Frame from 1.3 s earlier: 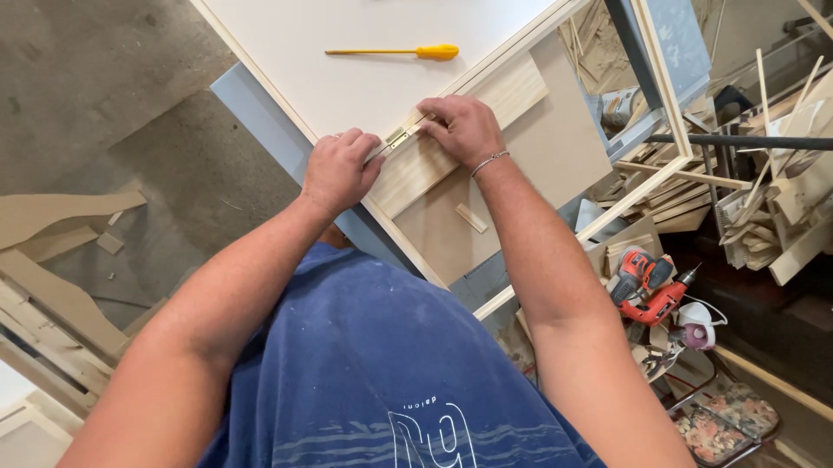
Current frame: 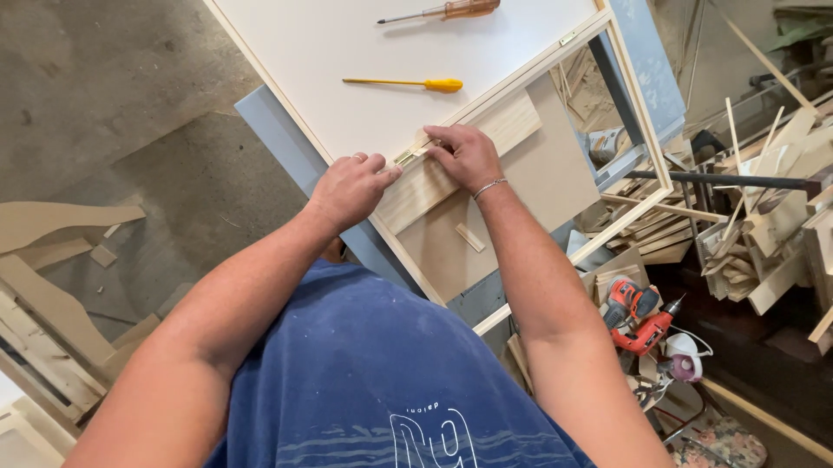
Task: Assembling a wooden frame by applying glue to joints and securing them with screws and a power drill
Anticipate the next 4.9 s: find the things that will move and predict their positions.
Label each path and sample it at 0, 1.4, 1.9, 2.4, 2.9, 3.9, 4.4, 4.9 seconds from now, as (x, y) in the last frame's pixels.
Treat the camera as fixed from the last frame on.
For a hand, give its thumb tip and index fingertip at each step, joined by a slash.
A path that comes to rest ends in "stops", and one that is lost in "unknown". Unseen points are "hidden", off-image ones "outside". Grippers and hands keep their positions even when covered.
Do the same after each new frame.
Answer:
small metal screw: hidden hidden hidden hidden hidden outside (190, 328) (398, 270)
small metal screw: hidden hidden hidden hidden hidden hidden (216, 315) (385, 245)
left hand: (380, 182)/(391, 178) (110, 375)/(117, 380) outside outside outside outside (204, 315)/(212, 314) (404, 267)/(401, 270)
right hand: (428, 150)/(426, 131) (459, 179)/(460, 166) (369, 257)/(371, 247) (280, 308)/(280, 297) (270, 309)/(271, 300) (212, 325)/(208, 315) (164, 351)/(166, 337) (422, 267)/(424, 265)

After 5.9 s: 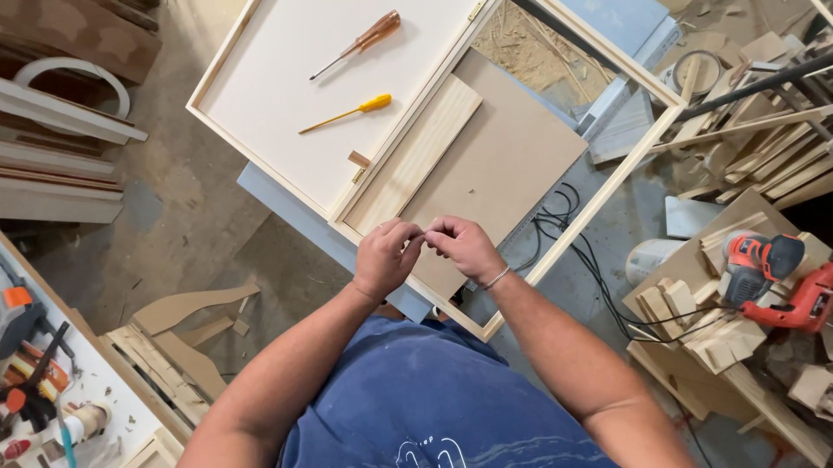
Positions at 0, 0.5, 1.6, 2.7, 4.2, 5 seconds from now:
small metal screw: (424, 235) (411, 237) hidden hidden hidden (364, 180)
left hand: (422, 236)/(419, 237) (406, 238)/(401, 240) (351, 190)/(349, 184) (339, 186)/(341, 181) (342, 193)/(348, 185) (340, 192)/(362, 188)
right hand: (427, 234)/(426, 237) (415, 237)/(416, 239) (361, 205)/(361, 202) (371, 173)/(375, 171) (372, 180)/(375, 177) (364, 174)/(366, 177)

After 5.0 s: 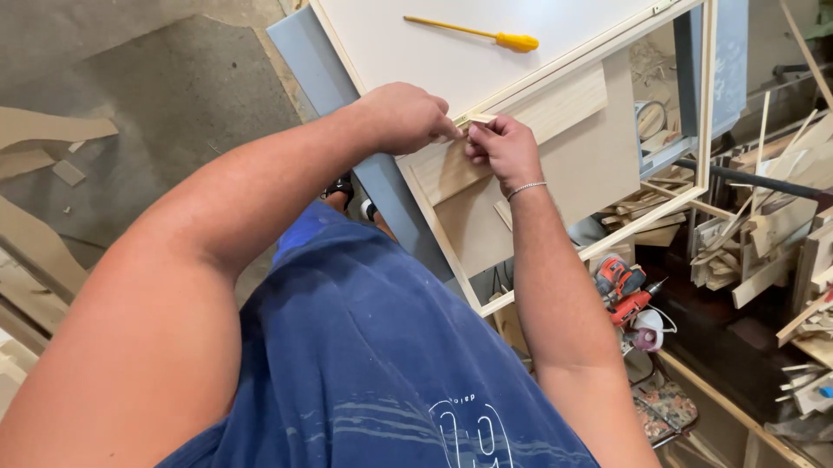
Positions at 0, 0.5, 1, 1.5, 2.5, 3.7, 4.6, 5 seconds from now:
left hand: (435, 135)/(457, 141) (427, 150)/(454, 139) (427, 156)/(452, 138) (423, 161)/(447, 140) (411, 157)/(402, 163) (443, 154)/(460, 138) (444, 142)/(450, 138) (445, 140)/(449, 139)
right hand: (470, 127)/(470, 132) (468, 131)/(470, 133) (474, 138)/(476, 137) (475, 142)/(476, 143) (471, 146)/(473, 146) (469, 146)/(471, 146) (473, 127)/(475, 131) (473, 128)/(475, 129)

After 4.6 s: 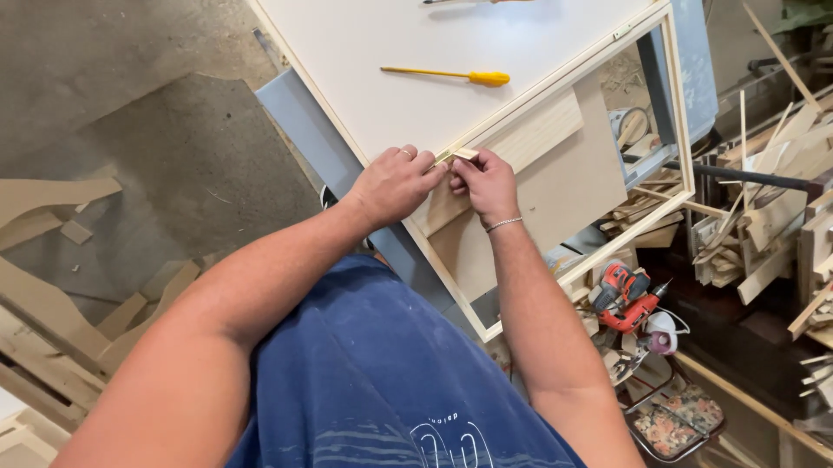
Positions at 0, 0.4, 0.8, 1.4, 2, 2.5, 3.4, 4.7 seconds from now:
yellow screwdriver: (463, 75) (463, 75) (463, 75) (463, 75) (463, 75) (463, 75) (464, 77) (501, 189)
right hand: (455, 160)/(457, 163) (455, 161)/(457, 161) (456, 161)/(457, 160) (453, 160)/(457, 161) (453, 159)/(456, 162) (452, 158)/(455, 162) (485, 92)/(492, 73) (519, 199)/(516, 192)

